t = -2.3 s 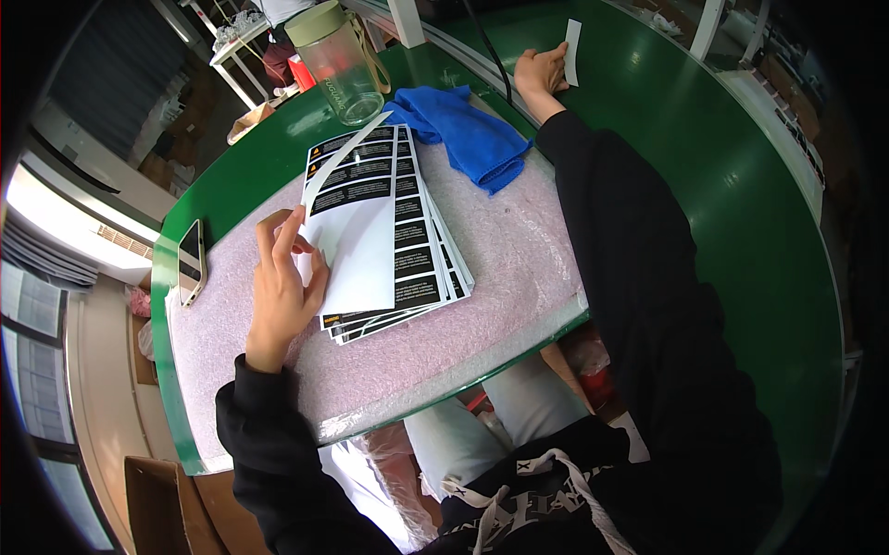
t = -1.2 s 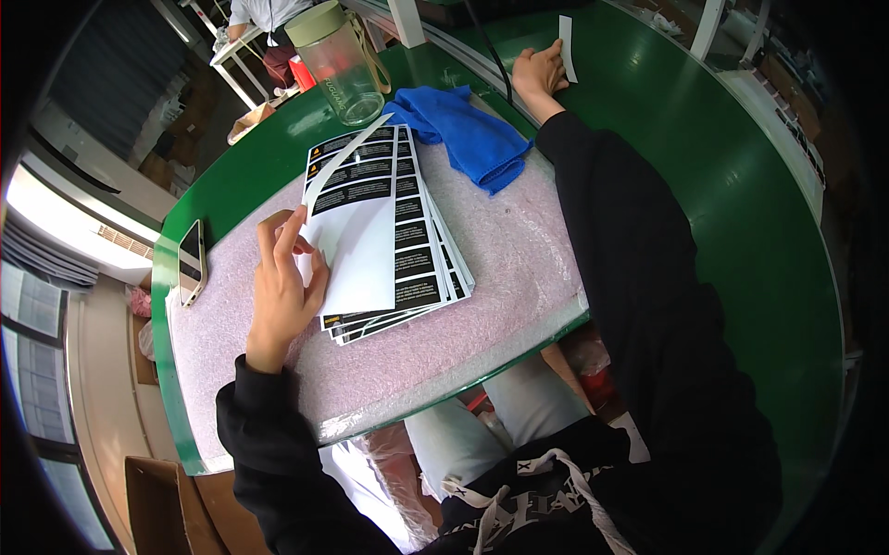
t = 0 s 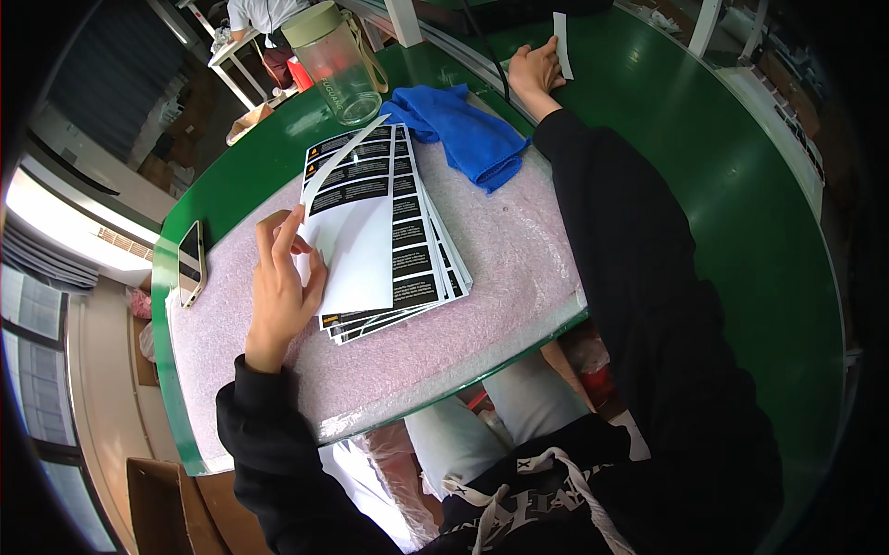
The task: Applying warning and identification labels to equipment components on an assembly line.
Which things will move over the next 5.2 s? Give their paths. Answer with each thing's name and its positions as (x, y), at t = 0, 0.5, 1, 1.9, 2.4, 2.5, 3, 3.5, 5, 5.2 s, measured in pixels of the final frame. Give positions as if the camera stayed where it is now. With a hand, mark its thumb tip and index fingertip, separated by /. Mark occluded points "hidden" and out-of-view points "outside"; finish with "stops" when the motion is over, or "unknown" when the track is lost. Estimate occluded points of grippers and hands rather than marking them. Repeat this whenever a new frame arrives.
long black plastic cover: (535, 11) (535, 11) (535, 11) (535, 11) (535, 11) (535, 11) (575, 32) (585, 35) hidden (781, 130)
black warning label: (561, 46) (560, 45) (559, 45) (558, 44) (557, 44) (557, 44) (596, 46) (632, 54) hidden hidden

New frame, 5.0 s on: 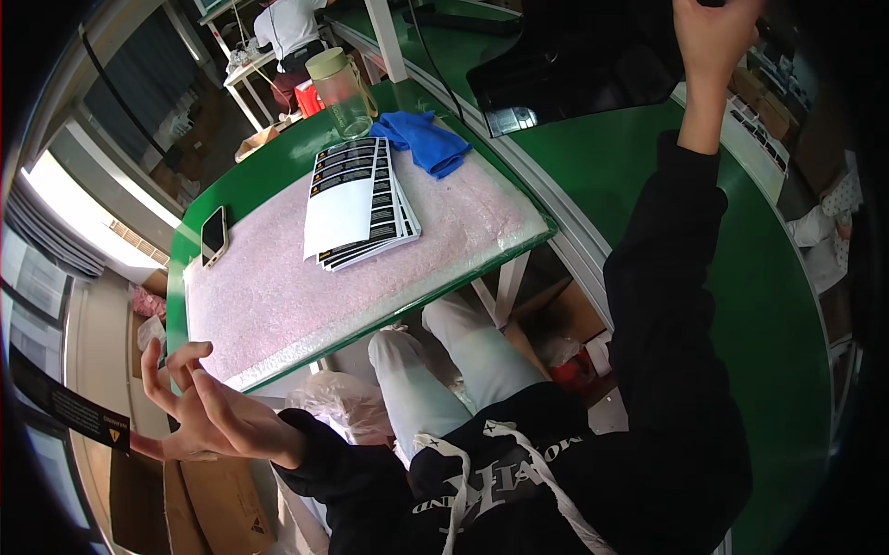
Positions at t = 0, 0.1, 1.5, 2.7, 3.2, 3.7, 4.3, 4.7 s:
long black plastic cover: hidden (566, 83) (346, 251) (346, 286) (347, 289) (358, 281) (370, 276) (375, 271)
black warning label: hidden hidden (627, 89) (408, 296) (415, 297) (425, 280) (424, 284) (425, 277)
black warning label: (69, 405) (111, 500) (170, 320) (212, 336) (206, 339) (206, 342) (209, 339) (210, 335)
left hand: (192, 380)/(149, 367) (187, 458)/(163, 444) (276, 311)/(198, 324) (358, 343)/(233, 336) (366, 330)/(233, 341) (363, 329)/(233, 341) (347, 332)/(231, 337) (362, 329)/(233, 331)

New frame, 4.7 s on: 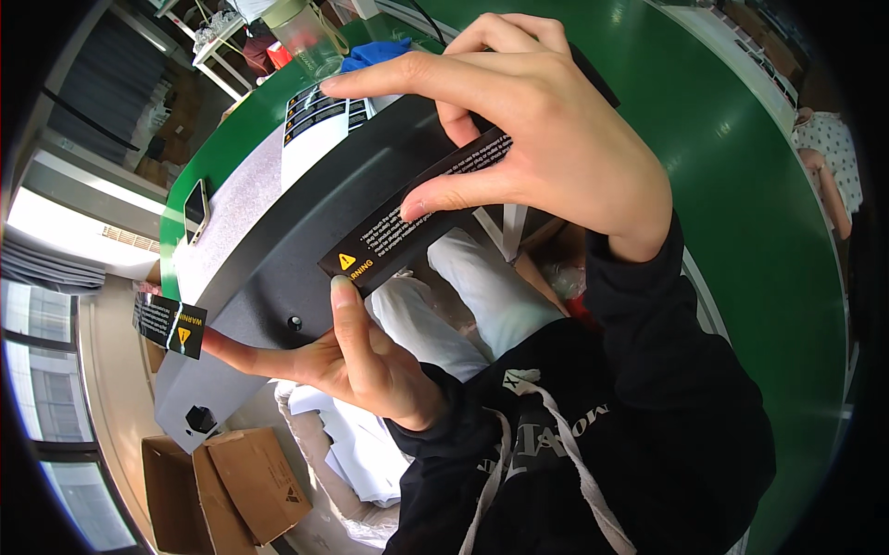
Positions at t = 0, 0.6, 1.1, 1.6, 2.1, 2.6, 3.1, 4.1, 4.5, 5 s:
long black plastic cover: (347, 208) (386, 189) (361, 212) (405, 322) (341, 209) (743, 17) (721, 108) (698, 125) stops
black warning label: (414, 208) (430, 207) (431, 214) (515, 377) (657, 259) (722, 181) hidden hidden hidden hidden
black warning label: (169, 323) (178, 331) (165, 358) (214, 511) (266, 455) (264, 321) (298, 150) (388, 245) (407, 197) (417, 131)
left hand: (342, 284)/(200, 310) (335, 293)/(211, 322) (313, 286)/(202, 344) (375, 436)/(246, 477) (512, 481)/(504, 468) unknown
right hand: (424, 180)/(369, 104) (482, 209)/(457, 186) (636, 155)/(616, 110) (704, 120)/(644, 96) (700, 154)/(615, 120) (775, 218)/(765, 173) (738, 100)/(742, 135) (420, 242)/(412, 231) (443, 186)/(441, 174) (463, 131)/(463, 118)

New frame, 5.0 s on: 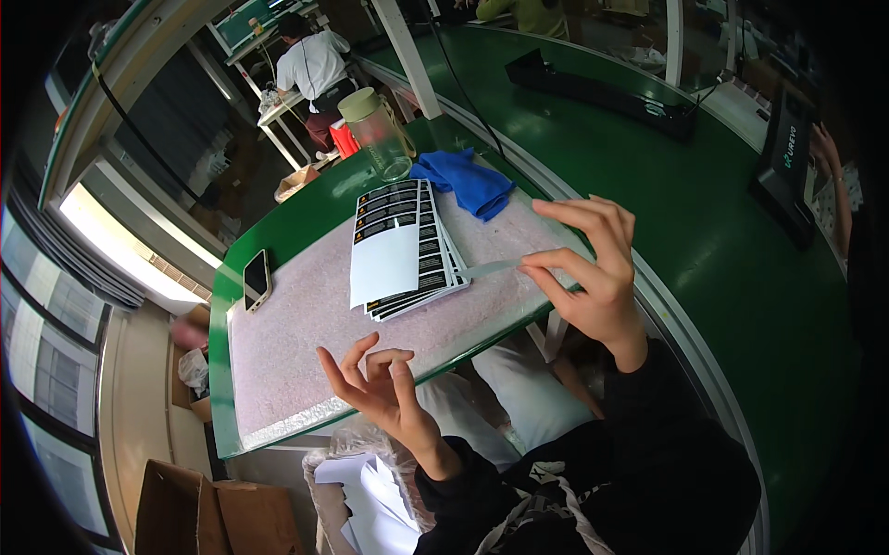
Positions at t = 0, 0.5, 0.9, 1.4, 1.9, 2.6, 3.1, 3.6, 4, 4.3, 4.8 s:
long black plastic cover: (601, 94) (601, 94) (601, 94) (617, 109) (629, 114) (605, 139) (617, 136) (643, 125) (424, 116) (411, 238) (436, 295)
black warning label: (493, 268) hidden hidden hidden hidden (668, 68) (719, 94) (585, 107) (174, 300) (201, 407) (311, 483)
left hand: (402, 362)/(356, 337) (389, 327)/(366, 307) (391, 329)/(371, 308) (388, 334)/(368, 313) (390, 333)/(371, 312) (388, 334)/(367, 313) (390, 330)/(363, 311) (385, 337)/(363, 318) (370, 367)/(352, 344) (432, 360)/(412, 336) (418, 394)/(373, 365)
right hand: (532, 270)/(534, 261) (555, 56)/(567, 36) (637, 83)/(655, 63) (661, 109)/(659, 95) (649, 99)/(667, 86) (660, 117)/(675, 88) (691, 113)/(721, 99) unknown

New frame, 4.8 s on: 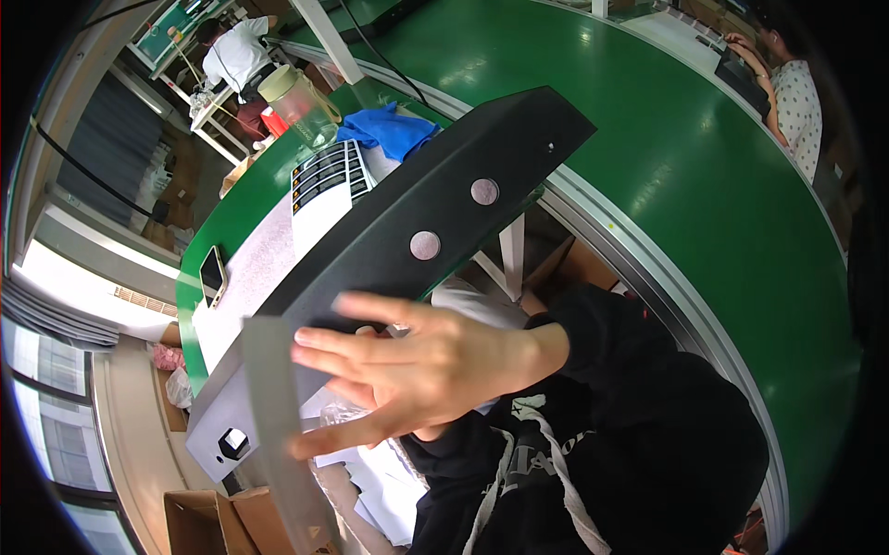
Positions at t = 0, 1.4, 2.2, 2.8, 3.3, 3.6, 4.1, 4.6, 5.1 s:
long black plastic cover: (382, 243) (378, 284) (390, 279) (390, 272) (388, 272) (413, 255) (400, 275) (540, 147) (653, 98)
black warning label: (282, 437) (467, 268) (483, 258) (474, 261) (473, 263) (480, 255) (481, 255) (592, 274) hidden
left hand: (376, 338)/(331, 320) (416, 342)/(337, 323) (402, 335)/(337, 318) (402, 340)/(326, 323) (401, 339)/(327, 325) (407, 337)/(361, 316) (409, 333)/(357, 325) (506, 224)/(424, 98) (429, 73)/(426, 66)
right hand: (364, 442)/(298, 449) (461, 268)/(480, 236) (517, 244)/(491, 176) (512, 235)/(482, 155) (510, 237)/(480, 157) (587, 129)/(608, 81) (597, 191)/(566, 147) (688, 232)/(669, 198) (695, 125)/(704, 162)

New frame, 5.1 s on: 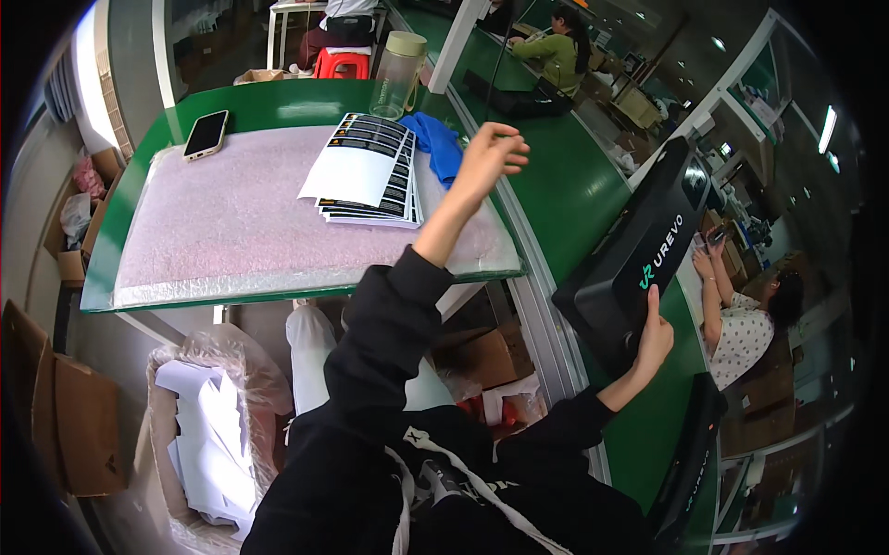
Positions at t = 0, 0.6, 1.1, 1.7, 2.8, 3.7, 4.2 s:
long black plastic cover: (639, 257) (624, 266) (623, 279) (623, 279) hidden hidden hidden
partly used label sheet: (353, 162) (365, 170) (358, 107) (338, 123) (391, 168) stops
black warning label: hidden hidden hidden hidden (345, 28) (305, 37) (291, 74)
left hand: (518, 138)/(514, 131) (347, 142)/(330, 138) (318, 100)/(324, 99) (306, 97)/(314, 92) (270, 63)/(306, 52) (298, 71)/(275, 49) (257, 86)/(260, 87)
right hand: (654, 290)/(643, 319) (644, 259)/(650, 285) (341, 89)/(352, 81) (313, 90)/(322, 86) (328, 72)/(331, 71) (333, 89)/(346, 88) unknown

